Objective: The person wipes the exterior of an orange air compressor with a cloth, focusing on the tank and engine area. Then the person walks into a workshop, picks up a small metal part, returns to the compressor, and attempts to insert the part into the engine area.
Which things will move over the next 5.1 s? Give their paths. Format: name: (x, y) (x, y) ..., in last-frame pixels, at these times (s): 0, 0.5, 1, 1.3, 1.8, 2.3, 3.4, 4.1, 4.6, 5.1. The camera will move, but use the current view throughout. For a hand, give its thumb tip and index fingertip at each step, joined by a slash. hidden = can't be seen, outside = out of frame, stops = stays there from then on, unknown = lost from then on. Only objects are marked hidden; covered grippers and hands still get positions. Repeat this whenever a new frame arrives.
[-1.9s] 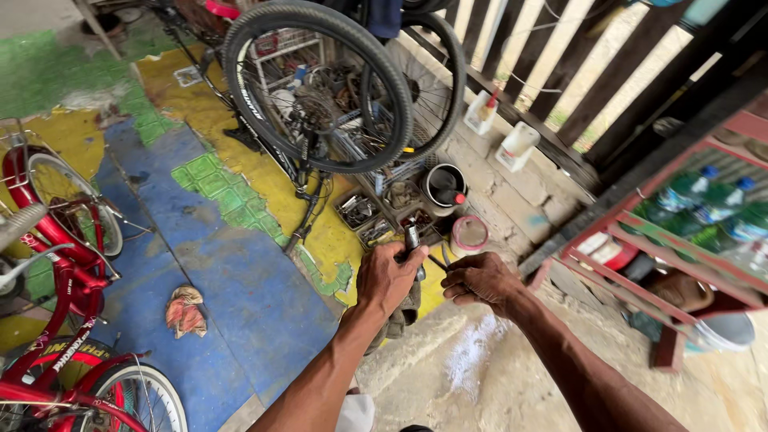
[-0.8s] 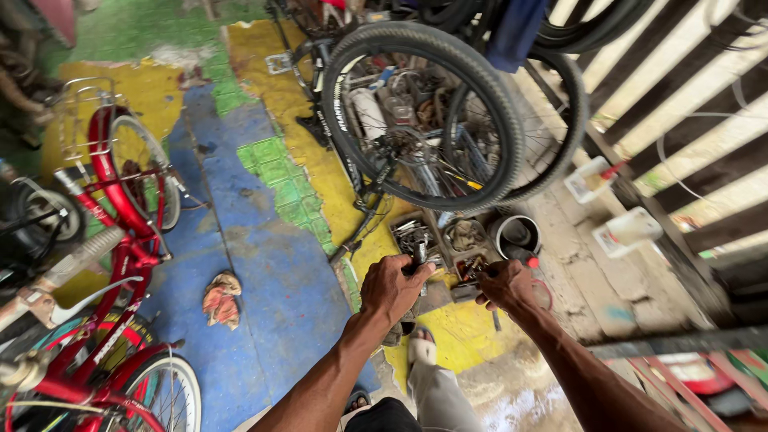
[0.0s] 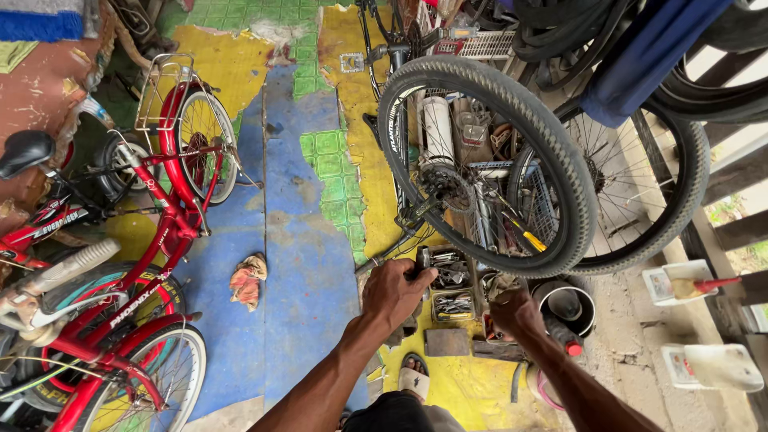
metal socket wrench: (424, 260) (414, 226) (327, 204) (291, 196) (280, 155) (231, 100) (247, 30) outside outside outside
dirty brown rag: (404, 324) (412, 288) (358, 271) (348, 243) (307, 189) (264, 123) (341, 83) hidden hidden hidden
left hand: (436, 273)/(419, 282) (425, 223)/(414, 244) (334, 203)/(336, 225) (299, 196)/(307, 216) (274, 138)/(291, 145) (228, 90)/(244, 111) (247, 20)/(251, 42) outside outside outside
right hand: (496, 306)/(491, 305) (443, 274)/(439, 252) (367, 242)/(386, 242) (344, 207)/(348, 211) (295, 144)/(305, 141) (256, 77)/(279, 96) (351, 46)/(355, 62) outside/(286, 5) outside outside

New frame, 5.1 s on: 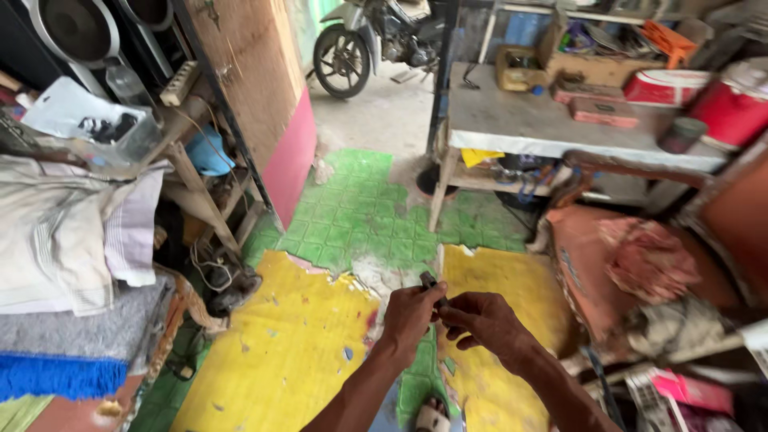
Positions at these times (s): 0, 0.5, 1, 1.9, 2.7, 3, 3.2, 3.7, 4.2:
metal socket wrench: (433, 292) (401, 205) (398, 173) (434, 145) (475, 164) (498, 169) (501, 172) hidden hidden
left hand: (441, 283)/(441, 304) (404, 198)/(408, 214) (403, 164)/(404, 176) (437, 138)/(437, 144) (439, 148)/(435, 154) (436, 146)/(433, 153) (434, 146)/(431, 153) (428, 144)/(425, 150) (404, 124)/(401, 135)
right hand: (444, 307)/(439, 316) (408, 212)/(405, 225) (400, 176)/(398, 183) (434, 149)/(436, 148) (469, 164)/(476, 168) (494, 162)/(503, 167) (496, 169)/(506, 175) (483, 163)/(488, 169) (408, 141)/(409, 145)

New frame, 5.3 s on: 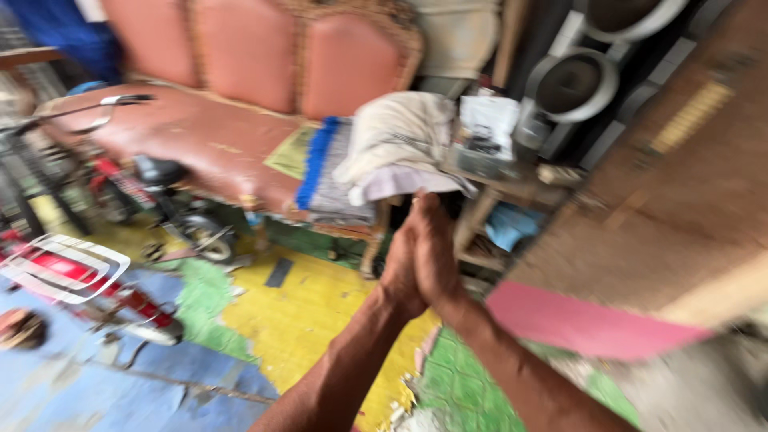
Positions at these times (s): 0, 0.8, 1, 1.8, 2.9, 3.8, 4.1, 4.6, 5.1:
left hand: (416, 207)/(444, 205) (309, 167)/(308, 144) (275, 190)/(268, 184) (12, 386)/(63, 362) outside outside outside outside outside
right hand: (428, 207)/(418, 195) (318, 143)/(291, 163) (270, 172)/(244, 199) (21, 372)/outside outside outside outside outside outside

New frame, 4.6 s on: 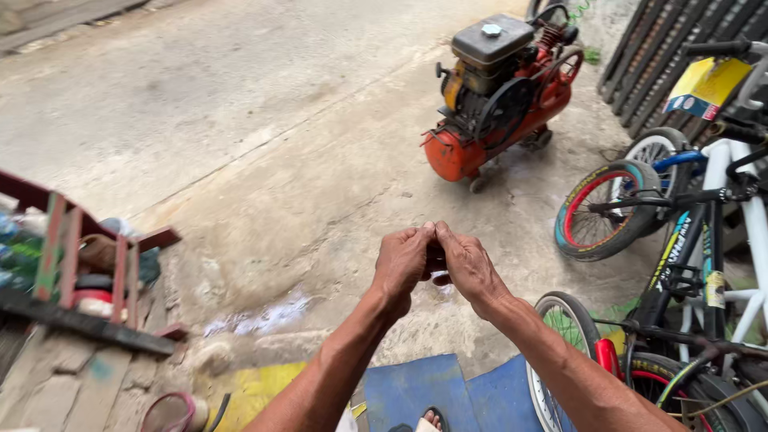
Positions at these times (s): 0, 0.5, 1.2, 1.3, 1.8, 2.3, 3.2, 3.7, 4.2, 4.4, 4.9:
red-handled pliers: (432, 136) (432, 136) (432, 136) (432, 136) (432, 136) (432, 136) (439, 144) (442, 128) (453, 87) (463, 80) (501, 68)
left hand: (429, 222)/(439, 246) (429, 118)/(433, 136) (399, 56)/(400, 69) (401, 49)/(401, 63) (417, 40)/(415, 50) (421, 57)/(418, 65) (419, 74)/(417, 80) (422, 70)/(420, 77) (439, 36)/(442, 39) (456, 8)/(458, 16) outside/(506, 2)
right hand: (443, 221)/(421, 249) (442, 120)/(428, 142) (411, 66)/(403, 81) (412, 62)/(404, 76) (421, 55)/(416, 67) (432, 87)/(433, 94) (434, 115)/(436, 117) (436, 94)/(440, 95) (443, 36)/(447, 38) (460, 8)/(463, 13) outside/(487, 1)

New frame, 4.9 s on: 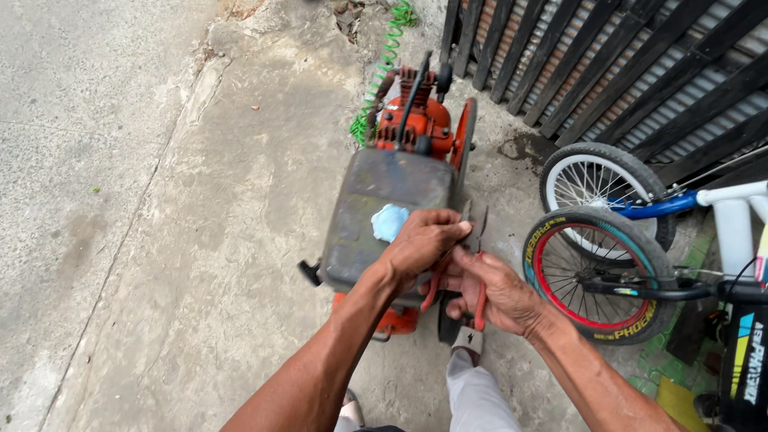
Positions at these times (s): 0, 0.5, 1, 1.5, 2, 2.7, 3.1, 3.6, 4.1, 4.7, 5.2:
red-handled pliers: (466, 262) (495, 210) (469, 212) (469, 212) (472, 208) (474, 208) (474, 207) (474, 204) (475, 201) (476, 199) (500, 209)
left hand: (468, 224)/(468, 235) (477, 176)/(472, 162) (466, 193)/(456, 181) (458, 185)/(449, 182) (461, 182)/(453, 182) (473, 173)/(457, 170) (470, 172)/(456, 171) (471, 170)/(458, 172) (470, 169)/(458, 175) (470, 165)/(458, 174) (453, 153)/(440, 162)
right hand: (460, 248)/(432, 265) (505, 212)/(509, 219) (485, 210)/(493, 218) (484, 207)/(506, 214) (492, 205)/(513, 213) (497, 206)/(514, 213) (501, 208)/(508, 218) (500, 203)/(503, 205) (499, 199)/(502, 200) (497, 204)/(499, 196) (515, 214)/(519, 211)

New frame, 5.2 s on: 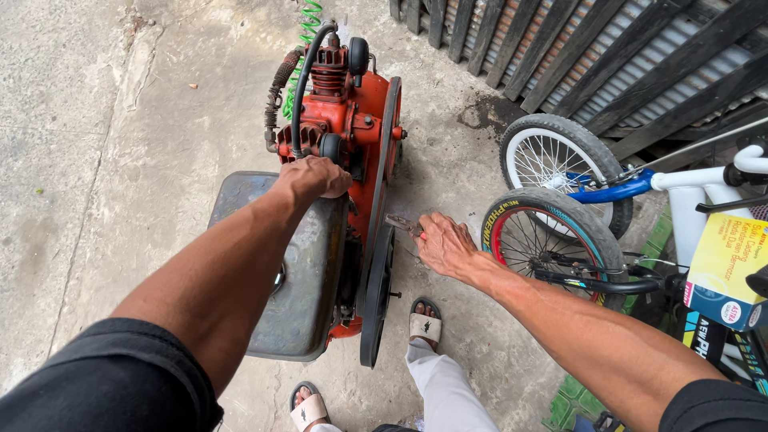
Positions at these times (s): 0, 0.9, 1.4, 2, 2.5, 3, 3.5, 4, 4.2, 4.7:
red-handled pliers: (408, 226) (427, 301) (378, 405) outside outside (210, 360) (231, 342) (199, 358) stops
left hand: (342, 169)/(334, 176) (348, 173)/(332, 177) (325, 194)/(314, 177) (250, 314)/(239, 271) (197, 329)/(175, 278) (199, 330)/(182, 273) (191, 323)/(180, 266) (200, 332)/(193, 278) (186, 324)/(189, 284) (159, 325)/(179, 303)
right hand: (418, 236)/(426, 231) (431, 289)/(444, 287) (413, 348)/(424, 357) (255, 396)/(263, 401) (259, 350)/(258, 358) (285, 315)/(291, 308) (296, 316)/(301, 309) (296, 312)/(303, 301) (300, 336)/(309, 326) (254, 370)/(265, 362)

